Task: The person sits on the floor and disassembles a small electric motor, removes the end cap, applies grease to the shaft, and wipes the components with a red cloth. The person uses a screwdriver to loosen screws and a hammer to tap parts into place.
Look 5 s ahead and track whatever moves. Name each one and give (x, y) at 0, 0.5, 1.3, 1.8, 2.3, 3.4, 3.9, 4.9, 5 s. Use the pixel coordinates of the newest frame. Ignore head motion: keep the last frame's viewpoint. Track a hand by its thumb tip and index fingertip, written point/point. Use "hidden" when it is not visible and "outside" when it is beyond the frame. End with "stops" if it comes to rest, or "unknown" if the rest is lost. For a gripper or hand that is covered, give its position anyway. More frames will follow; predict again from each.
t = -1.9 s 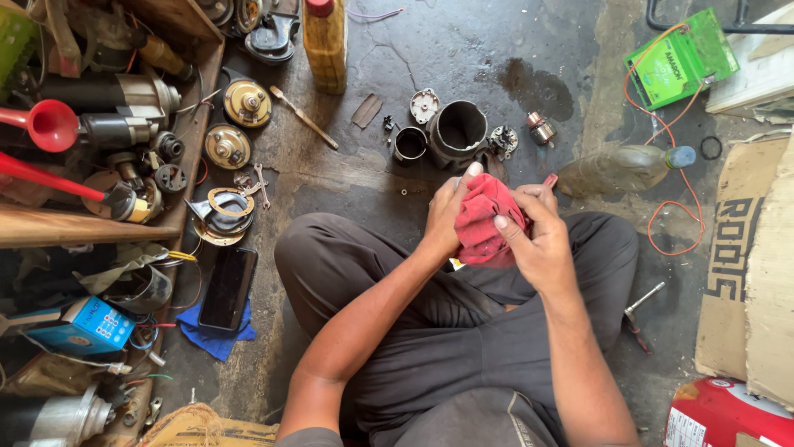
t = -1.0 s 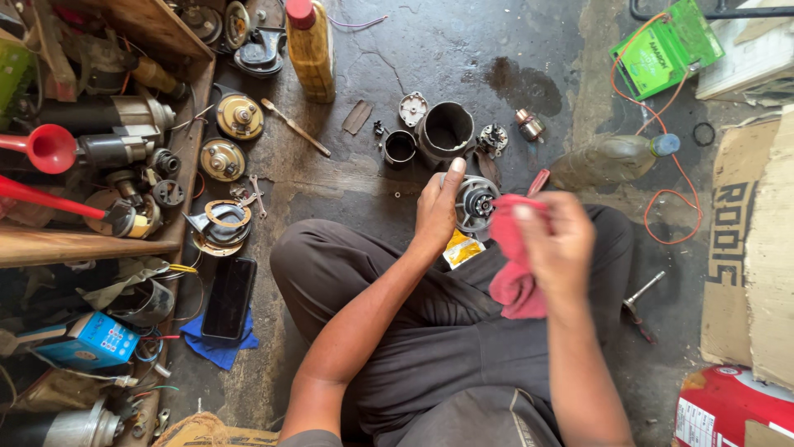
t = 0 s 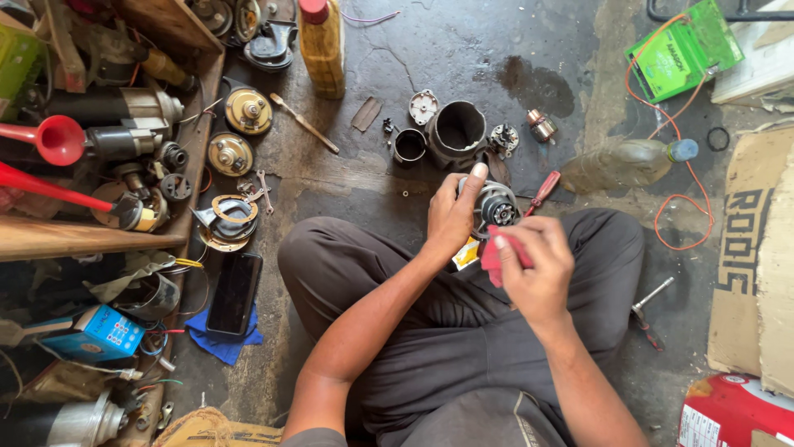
red cloth: (501, 253) (520, 211) (491, 227) (499, 230) (506, 241) (540, 237) (510, 199) stops
metal starter motor housing with solenoid: (493, 209) (488, 205) (481, 205) (484, 200) (485, 206) (434, 167) (397, 149) (472, 184) (478, 183)
left hand: (478, 169)/(477, 185) (482, 169)/(471, 179) (499, 181)/(479, 190) (488, 175)/(476, 185) (499, 185)/(483, 190) (391, 134)/(417, 146) (346, 120)/(369, 109) (456, 160)/(474, 135) (459, 157)/(474, 129)
right hand: (504, 237)/(503, 226) (547, 183)/(548, 172) (494, 224)/(497, 209) (495, 245)/(494, 230) (507, 201)/(517, 196) (529, 181)/(530, 161) (485, 156)/(474, 144) (503, 180)/(487, 159) (507, 179)/(498, 153)

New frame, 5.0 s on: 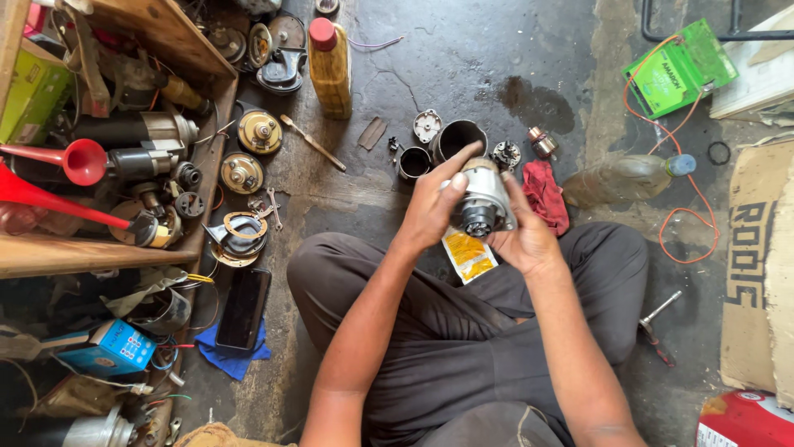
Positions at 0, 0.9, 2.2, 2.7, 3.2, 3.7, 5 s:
metal starter motor housing with solenoid: (481, 199) (470, 145) (479, 144) stops
left hand: (463, 174)/(477, 147) (437, 137)/(436, 108) (479, 178)/(470, 120) stops
right hand: (510, 195)/(501, 169) (492, 155)/(561, 93) (481, 179)/(477, 131) (487, 181)/(478, 137) (493, 170)/(488, 130) (488, 180)/(476, 142) (500, 179)/(482, 143)

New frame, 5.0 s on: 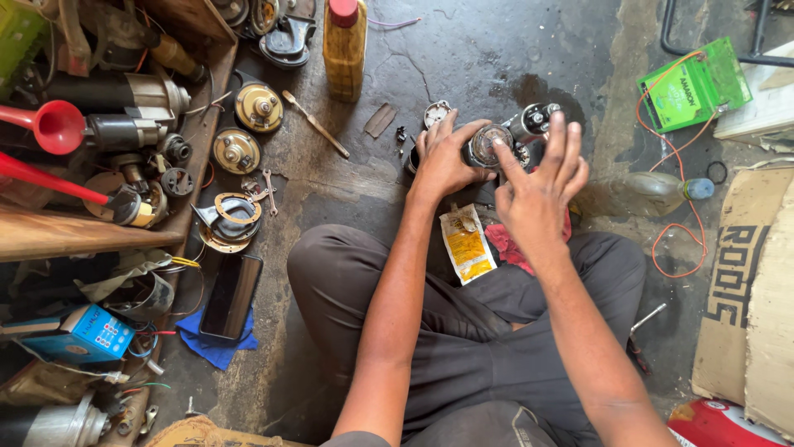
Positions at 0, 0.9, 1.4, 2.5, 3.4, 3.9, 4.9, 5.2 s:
red cloth: (516, 243) (516, 243) (516, 243) (431, 185) (379, 161) (463, 175) (462, 206) (475, 204)
metal starter motor housing with solenoid: (494, 144) (491, 141) (490, 139) (485, 143) (485, 143) (487, 144) (490, 205) (497, 205)
yellow grease packet: (466, 245) (466, 245) (466, 245) (471, 240) (381, 184) stops
large black cylindrical motor casing: hidden hidden hidden (470, 169) (470, 169) (478, 171) (474, 229) hidden
left hand: (492, 181)/(486, 122) (490, 177)/(482, 118) (489, 176)/(481, 116) (401, 145)/(411, 155) (379, 129)/(366, 135) (472, 178)/(462, 116) (439, 181)/(442, 169) (452, 172)/(452, 168)
right hand: (510, 182)/(498, 143) (505, 181)/(493, 134) (516, 199)/(511, 166) (450, 253)/(492, 208) (414, 199)/(443, 171) (450, 182)/(466, 137) (493, 239)/(535, 196) (466, 218)/(537, 196)

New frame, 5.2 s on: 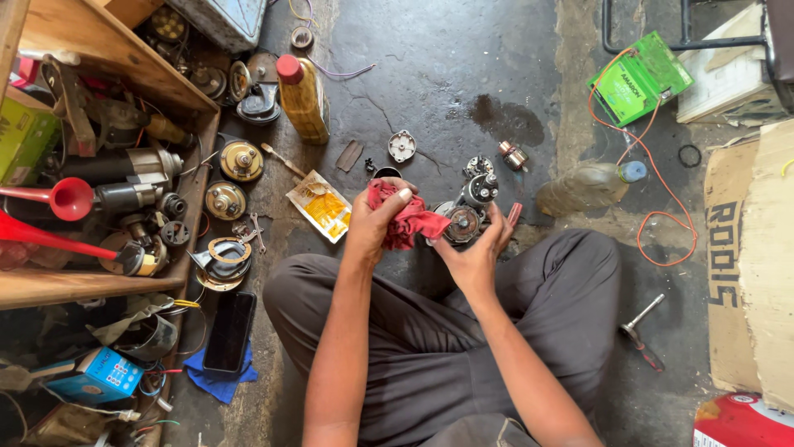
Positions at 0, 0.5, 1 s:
left hand: (405, 193)/(406, 190) (426, 208)/(429, 176) (443, 224)/(435, 184)
right hand: (435, 234)/(494, 204) (458, 247)/(473, 179) (458, 242)/(464, 173)

